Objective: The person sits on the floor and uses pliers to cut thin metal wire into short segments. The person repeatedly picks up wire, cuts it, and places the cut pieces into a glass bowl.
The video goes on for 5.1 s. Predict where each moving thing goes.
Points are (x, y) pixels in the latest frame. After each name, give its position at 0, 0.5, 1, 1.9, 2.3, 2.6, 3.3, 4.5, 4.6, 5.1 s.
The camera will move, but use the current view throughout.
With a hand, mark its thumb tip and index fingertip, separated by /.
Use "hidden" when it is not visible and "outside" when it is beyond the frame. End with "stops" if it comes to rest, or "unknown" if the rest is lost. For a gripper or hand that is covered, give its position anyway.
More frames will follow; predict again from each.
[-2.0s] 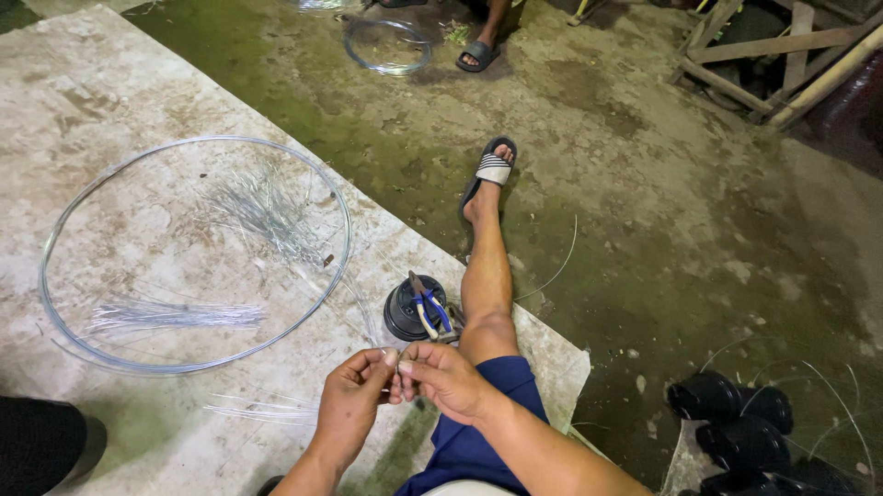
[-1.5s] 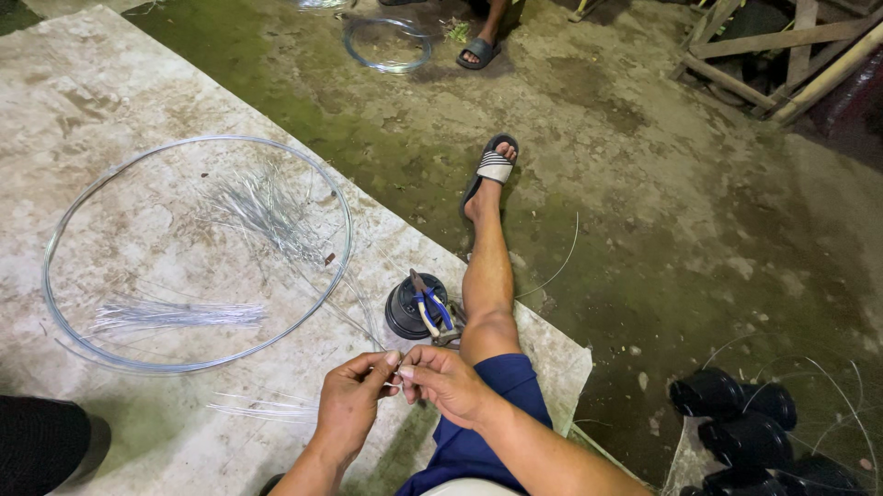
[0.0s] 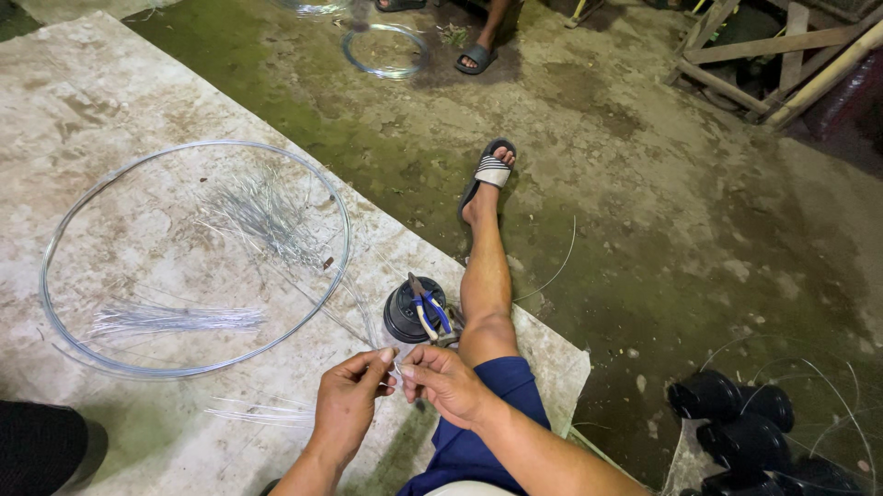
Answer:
long thin silver wire with twisted loop: (366, 342) (364, 340) (369, 342) (379, 365) (384, 375) (374, 371) (314, 246) hidden hidden hidden
left hand: (387, 355)/(398, 358) (390, 357)/(397, 361) (391, 359)/(397, 360) (375, 354)/(381, 364) (375, 361)/(381, 372) (373, 359)/(329, 349) (365, 348)/(323, 313) outside outside outside
right hand: (408, 368)/(407, 372) (409, 364)/(408, 371) (408, 370)/(405, 377) (396, 378)/(400, 379) (403, 390)/(403, 395) (407, 386)/(405, 392) (316, 246)/(323, 246) (407, 469)/(415, 464) (413, 469)/(423, 460) outside/(425, 492)

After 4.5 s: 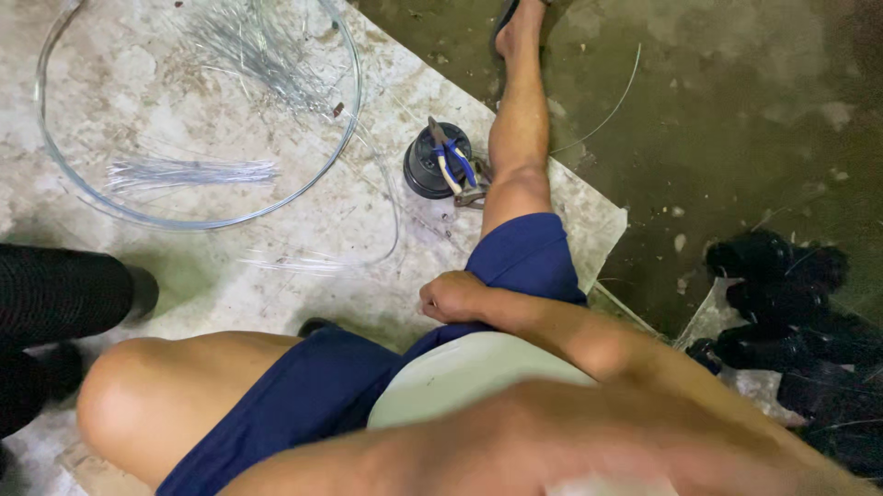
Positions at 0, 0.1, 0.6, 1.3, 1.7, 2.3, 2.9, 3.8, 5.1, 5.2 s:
long thin silver wire strand: hidden hidden hidden hidden hidden hidden hidden (398, 284) (407, 174) (408, 170)
left hand: (564, 471)/(598, 427) (571, 473)/(605, 431) outside (204, 409)/(125, 393) (173, 361)/(158, 331) (184, 363)/(171, 352) (254, 197)/(250, 190) (399, 290)/(402, 292) (387, 200)/(388, 176) (386, 202)/(386, 171)
right hand: (425, 312)/(432, 308) (431, 313)/(441, 305) (436, 340)/(442, 330) (639, 217)/(690, 157) (656, 276)/(659, 240) (560, 284)/(573, 258) (524, 273)/(499, 245) (498, 225)/(464, 193) (404, 111)/(388, 108) (402, 82)/(387, 78)

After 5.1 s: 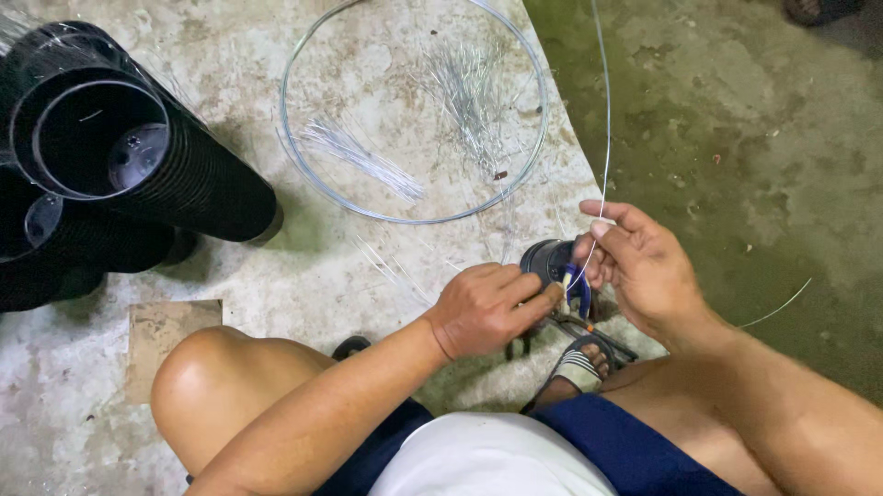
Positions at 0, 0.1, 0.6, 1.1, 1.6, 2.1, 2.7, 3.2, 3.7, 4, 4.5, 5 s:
long thin silver wire strand: (568, 288) (572, 287) (624, 265) (630, 269) (608, 280) (579, 276) (577, 284) (559, 308) (509, 343) (484, 341) (521, 233) (505, 238)
left hand: (540, 310)/(556, 293) (538, 311)/(558, 289) (499, 256)/(519, 229) (399, 196)/(301, 158) (359, 175)/(358, 145) (364, 194)/(384, 163) (364, 189)/(387, 181) (391, 183)/(411, 175) (388, 179)/(403, 169) (411, 183)/(427, 175) (474, 210)/(485, 205) (495, 233)/(504, 227)
right hand: (600, 226)/(584, 210) (617, 204)/(602, 188) (668, 174)/(654, 154) (676, 177)/(668, 155) (653, 178)/(647, 162) (579, 218)/(570, 197) (575, 223)/(568, 203) (564, 245)/(555, 225) (554, 272)/(538, 258) (509, 327)/(491, 325) (528, 241)/(519, 207) (514, 255)/(506, 214)

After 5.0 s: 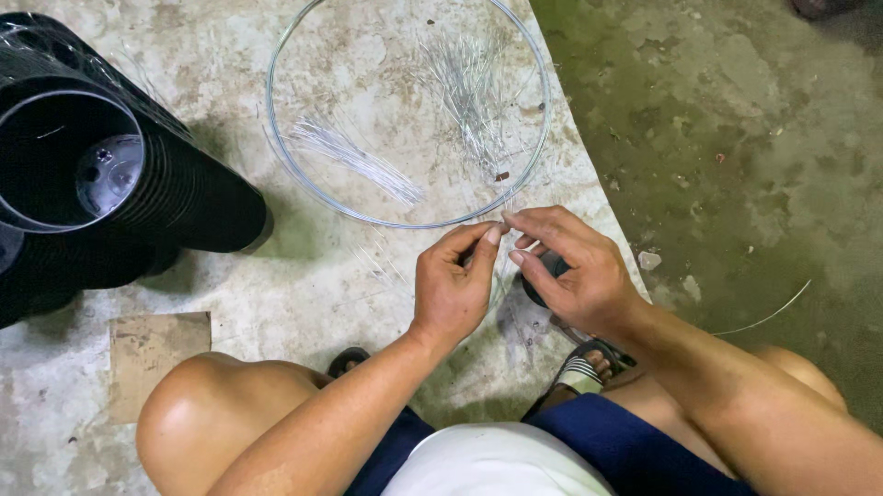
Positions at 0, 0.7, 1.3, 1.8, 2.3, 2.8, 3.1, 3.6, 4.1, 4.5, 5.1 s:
long thin silver wire strand: (505, 241) (471, 310) (455, 267) (447, 260) (461, 272) (462, 277) (474, 246) (475, 246) (475, 245) (533, 227) (480, 235)
left hand: (494, 236)/(503, 229) (444, 197)/(462, 192) (390, 164)/(410, 159) (278, 152)/(299, 154) (258, 183)/(281, 209) (261, 212)/(285, 227) (277, 184)/(304, 200) (300, 154)/(320, 170) (300, 166)/(321, 179) (396, 197)/(358, 169) (541, 278)/(544, 267)
right hand: (515, 259)/(507, 217) (475, 310)/(465, 303) (501, 292)/(498, 299) (541, 295)/(544, 288) (584, 313)/(599, 303) (596, 314)/(609, 310) (596, 297)/(601, 292) (588, 288)/(596, 285) (591, 289)/(596, 287) (587, 267)/(589, 270) (556, 282)/(561, 280)

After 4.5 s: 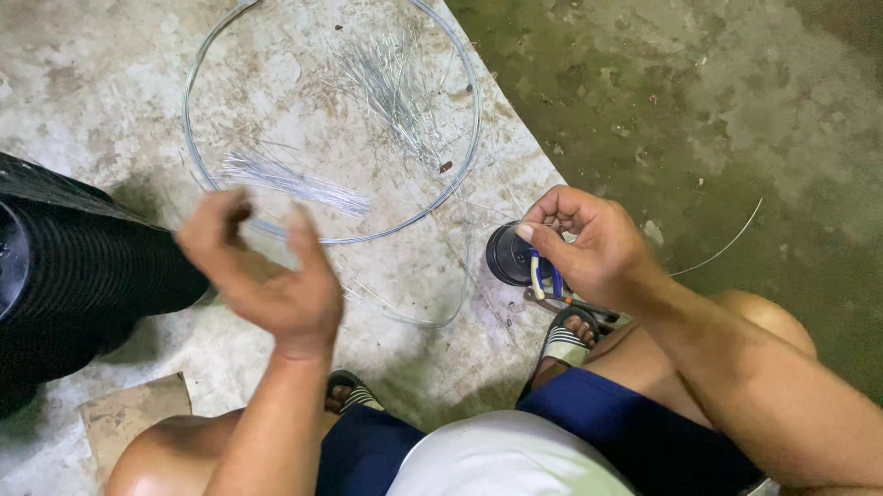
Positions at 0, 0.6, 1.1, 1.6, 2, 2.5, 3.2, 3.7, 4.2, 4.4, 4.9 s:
long thin silver wire strand: (462, 203) (411, 223) (394, 201) (397, 199) (455, 230) (454, 229) (464, 231) stops
left hand: (292, 210)/(240, 191) (479, 253)/(482, 241) (473, 243)/(474, 238) (473, 249)/(475, 245) (474, 257)/(463, 276) (471, 263)/(462, 270) (483, 268)/(481, 290) (474, 270)/(471, 268) (473, 278)/(475, 271) (474, 270)/(477, 280) (472, 272)/(459, 238)
right hand: (523, 232)/(527, 233) (496, 253)/(502, 250) (503, 248)/(494, 248) (500, 248)/(497, 249) (488, 267)/(491, 254) (500, 257)/(493, 259) (499, 279)/(502, 270) (509, 256)/(501, 254) (500, 263)/(499, 269) (497, 271)/(500, 270) (493, 265)/(492, 261)

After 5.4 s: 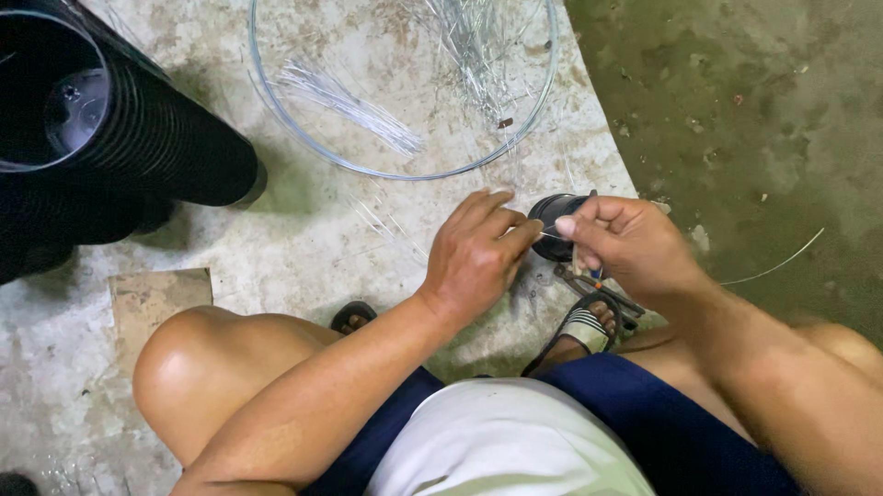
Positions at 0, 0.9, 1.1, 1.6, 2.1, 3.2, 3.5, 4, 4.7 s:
long thin silver wire strand: (531, 230) (527, 219) (434, 136) (332, 62) (318, 30) (326, 49) (347, 46) (494, 157) (536, 186)
short straight silver wire piece: hidden hidden hidden hidden hidden (454, 250) (519, 262) (569, 217) (545, 199)
left hand: (531, 240)/(538, 223) (532, 222)/(539, 205) (438, 142)/(447, 116) (330, 54)/(345, 49) (317, 24)/(333, 25) (326, 41)/(344, 38) (348, 43)/(357, 28) (498, 144)/(502, 137) (542, 179)/(544, 178)
right hand: (564, 225)/(572, 242) (613, 180)/(594, 196) (543, 203)/(548, 209) (436, 177)/(438, 165) (415, 154)/(413, 136) (444, 227)/(452, 223) (524, 272)/(532, 262) (604, 232)/(617, 226) (567, 194)/(560, 191)

